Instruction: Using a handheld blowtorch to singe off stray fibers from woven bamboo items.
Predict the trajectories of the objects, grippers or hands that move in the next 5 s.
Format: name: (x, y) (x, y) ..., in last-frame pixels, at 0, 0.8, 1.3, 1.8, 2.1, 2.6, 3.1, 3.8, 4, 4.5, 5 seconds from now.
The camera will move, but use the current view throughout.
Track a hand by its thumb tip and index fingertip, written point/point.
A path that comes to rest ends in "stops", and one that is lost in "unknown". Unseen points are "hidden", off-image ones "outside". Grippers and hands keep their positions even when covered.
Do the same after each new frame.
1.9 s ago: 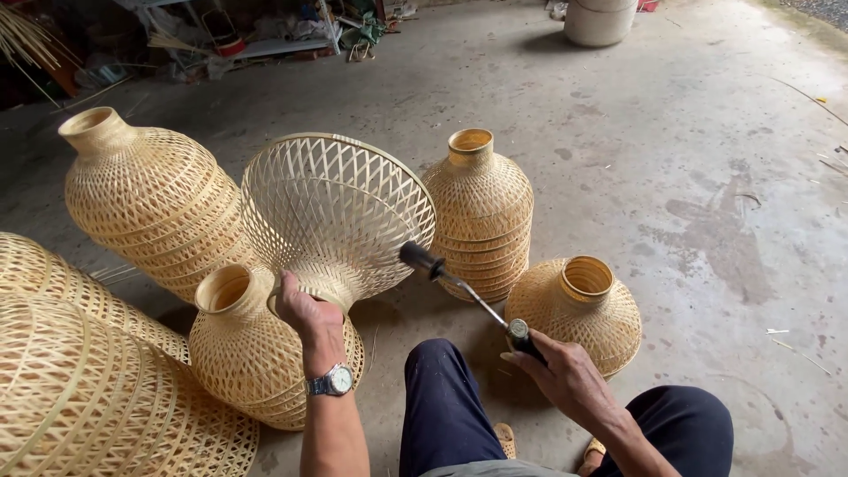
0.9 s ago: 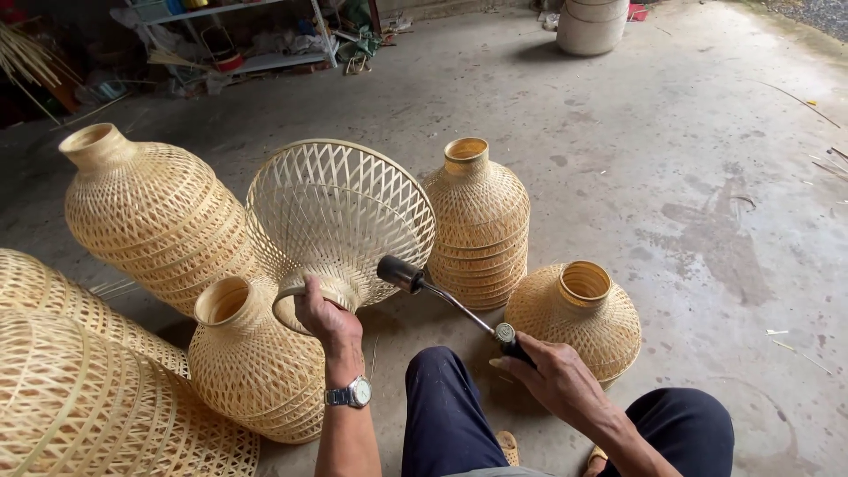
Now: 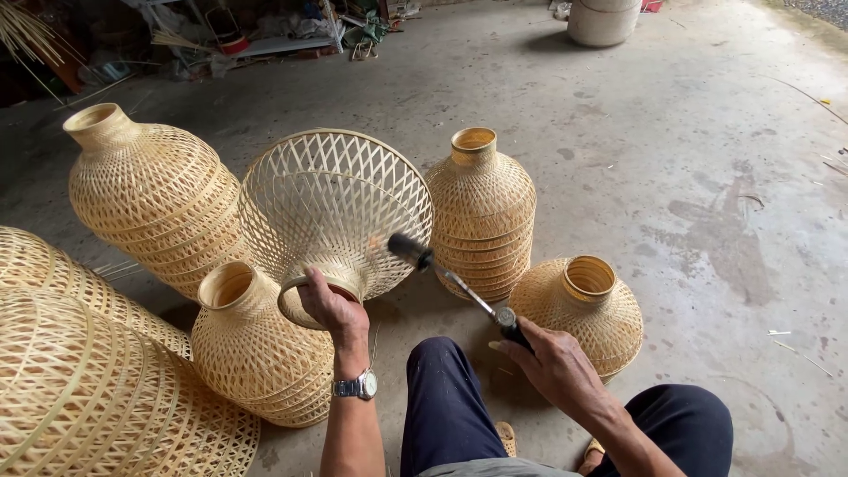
woven bamboo lampshade: (335, 220) (317, 213) (319, 207) (317, 204) (323, 201) (333, 197) (354, 187) (409, 182) (410, 186) (415, 196) (407, 197)
handheld gas blowtorch: (466, 289) (465, 284) (459, 277) (448, 279) (448, 270) (489, 243) (508, 252) (582, 201) (582, 216) (557, 201) (591, 216)
left hand: (304, 270)/(300, 259) (340, 275)/(344, 276) (369, 278)/(370, 272) (374, 288)/(374, 284) (381, 290)/(379, 287) (382, 299)/(378, 291) (382, 291)/(386, 286) (405, 290)/(412, 270) (404, 293)/(412, 272) (403, 301)/(411, 281) (399, 300)/(409, 287)
right hand: (499, 351)/(507, 338) (506, 344)/(513, 320) (507, 339)/(510, 322) (508, 339)/(499, 313) (507, 334)/(506, 313) (542, 313)/(548, 276) (559, 314)/(557, 286) (616, 268)/(630, 256) (626, 277)/(637, 265) (607, 258)/(618, 252) (636, 274)/(651, 273)

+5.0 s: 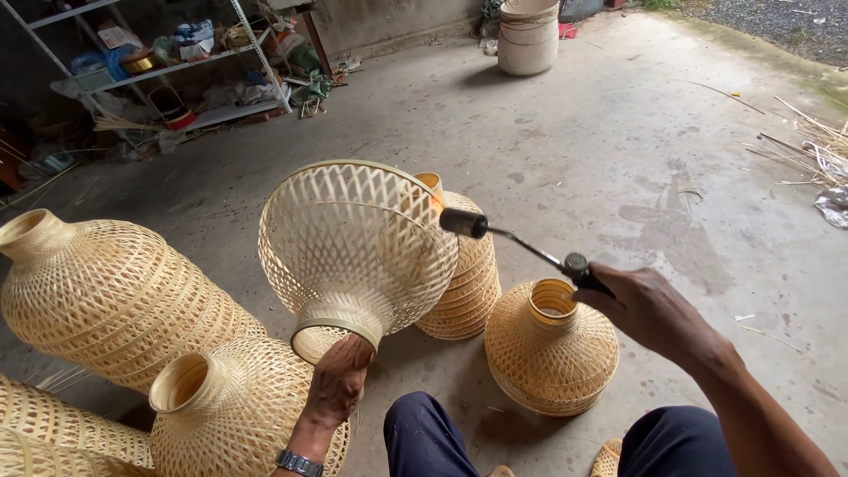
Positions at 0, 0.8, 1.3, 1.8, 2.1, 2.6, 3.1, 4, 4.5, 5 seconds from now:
woven bamboo lampshade: (355, 254) (359, 254) (356, 265) (354, 276) (355, 278) (331, 272) (374, 343) (401, 326) (393, 292) (397, 278)
handheld gas blowtorch: (527, 246) (533, 277) (534, 298) (539, 311) (550, 311) (592, 315) (627, 306) (614, 304) (592, 347) (588, 334)
left hand: (363, 359)/(371, 345) (340, 331)/(345, 325) (303, 323)/(302, 305) (292, 335)/(303, 317) (298, 340)/(309, 323) (303, 339)/(314, 318) (287, 304)/(314, 291) (326, 292)/(334, 280) (322, 300)/(330, 294) (314, 306)/(325, 301)
right hand: (579, 297)/(593, 293) (583, 332)/(590, 326) (586, 353)/(594, 348) (592, 371)/(611, 376) (605, 373)/(616, 377) (644, 364)/(665, 393) (690, 347)/(694, 367) (677, 339)/(703, 367) (669, 385)/(696, 400) (635, 370)/(651, 384)

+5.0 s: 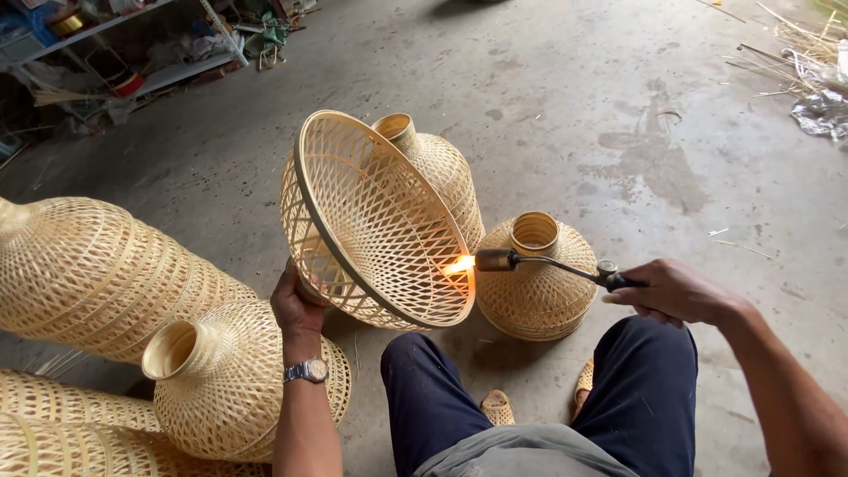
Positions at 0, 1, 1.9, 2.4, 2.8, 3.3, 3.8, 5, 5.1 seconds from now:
woven bamboo lampshade: (371, 228) (446, 295) (485, 290) (477, 274) (475, 273) (466, 273) (446, 267) (424, 258) (423, 257)
handheld gas blowtorch: (562, 266) (549, 182) (485, 261) (458, 290) (469, 273) (482, 272) (518, 229) (504, 245) (510, 245)
left hand: (289, 264)/(299, 257) (376, 322)/(405, 303) (394, 320)/(389, 304) (388, 311)/(373, 283) (386, 309)/(374, 284) (385, 310)/(363, 284) (376, 306)/(352, 278) (373, 314)/(339, 291) (372, 313)/(340, 290)
right hand: (606, 296)/(622, 308) (565, 252)/(578, 250) (528, 305)/(539, 307) (501, 327)/(513, 327) (504, 313)/(517, 311) (514, 311)/(530, 309) (542, 281)/(558, 284) (527, 293)/(542, 292) (536, 292)/(549, 292)

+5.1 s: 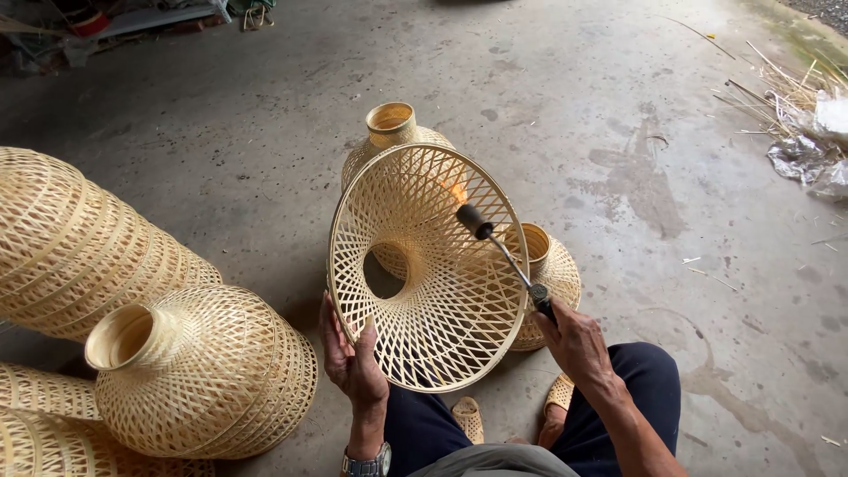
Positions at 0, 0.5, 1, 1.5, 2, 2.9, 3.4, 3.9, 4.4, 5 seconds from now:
woven bamboo lampshade: (427, 269) (419, 270) (409, 266) (397, 247) (433, 239) (458, 234) (463, 216) (468, 202) (482, 196) (475, 176)
handheld gas blowtorch: (513, 262) (534, 267) (523, 292) (528, 302) (528, 265) (516, 275) (517, 271) (494, 292) (466, 296) (470, 267)
left hand: (364, 326)/(331, 296) (362, 328)/(326, 302) (362, 331)/(322, 305) (343, 323)/(317, 304) (342, 297)/(326, 273) (350, 286)/(336, 260) (326, 281)/(308, 256) (288, 290)/(266, 266) (256, 308)/(209, 281) (266, 301)/(260, 263)
right hand: (535, 315)/(548, 316) (551, 322)/(563, 319) (551, 337)/(564, 335) (570, 344)/(591, 346) (572, 309)/(600, 304) (568, 314)/(578, 303) (572, 320)/(586, 311) (553, 348)/(556, 340) (540, 360)/(546, 364) (544, 349)/(548, 350)

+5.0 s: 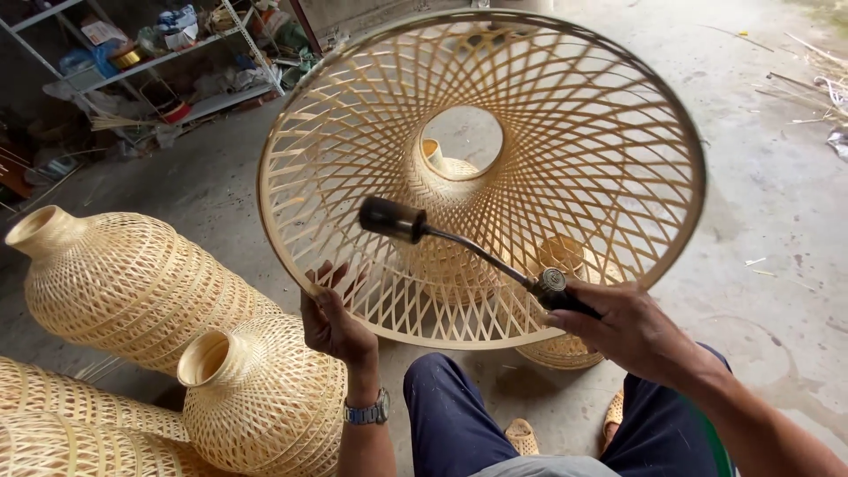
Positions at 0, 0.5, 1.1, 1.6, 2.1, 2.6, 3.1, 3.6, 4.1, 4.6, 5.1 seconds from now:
woven bamboo lampshade: (480, 179) (452, 207) (416, 232) (419, 241) (391, 246) (392, 252) (401, 249) (405, 251) (398, 253) (400, 256) (410, 260)
handheld gas blowtorch: (482, 254) (488, 248) (530, 270) (472, 229) (508, 276) (445, 253) (429, 274) (432, 248) (445, 283) (447, 250) (449, 261)
left hand: (318, 291)/(313, 265) (321, 299)/(320, 277) (305, 315)/(293, 296) (319, 316)/(300, 301) (323, 323)/(301, 307) (331, 327)/(308, 313) (335, 326)/(312, 313) (326, 334)/(308, 319) stops
right hand: (554, 318)/(560, 322) (540, 305)/(545, 295) (568, 322)/(573, 314) (506, 290)/(512, 278) (541, 324)/(552, 314) (481, 292)/(498, 291) (468, 305)/(481, 302) (469, 296)/(478, 292) (489, 316)/(502, 314) (484, 291)/(497, 281) (492, 315)/(497, 308)

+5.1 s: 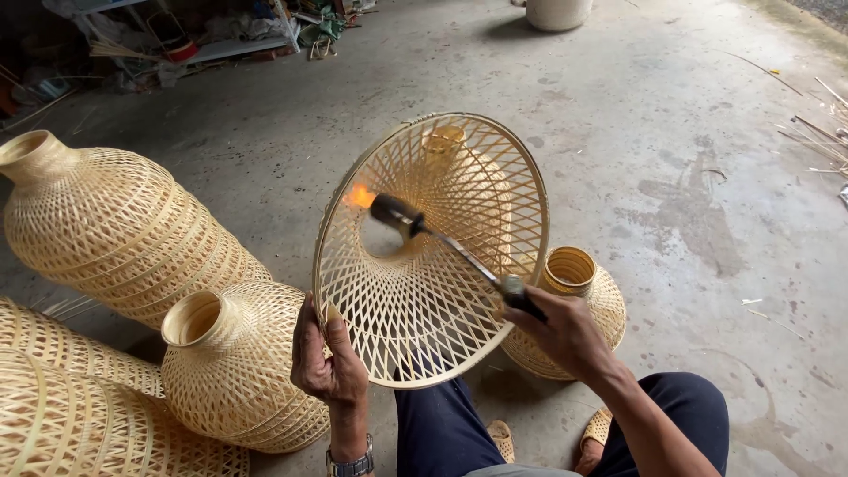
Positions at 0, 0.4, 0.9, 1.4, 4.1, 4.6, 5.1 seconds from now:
woven bamboo lampshade: (429, 250) (447, 265) (478, 266) (437, 264) (221, 344) stops
handheld gas blowtorch: (466, 256) (626, 208) (687, 211) (615, 243) hidden hidden (687, 215)
left hand: (328, 315)/(310, 297) (325, 310)/(324, 299) (326, 313)/(323, 292) (366, 318)/(381, 311) (367, 366)/(352, 360) (435, 368)/(417, 352) (452, 315)/(436, 297)
right hand: (506, 318)/(510, 311) (610, 295)/(620, 283) (649, 288)/(650, 287) (615, 310)/(616, 308) unknown

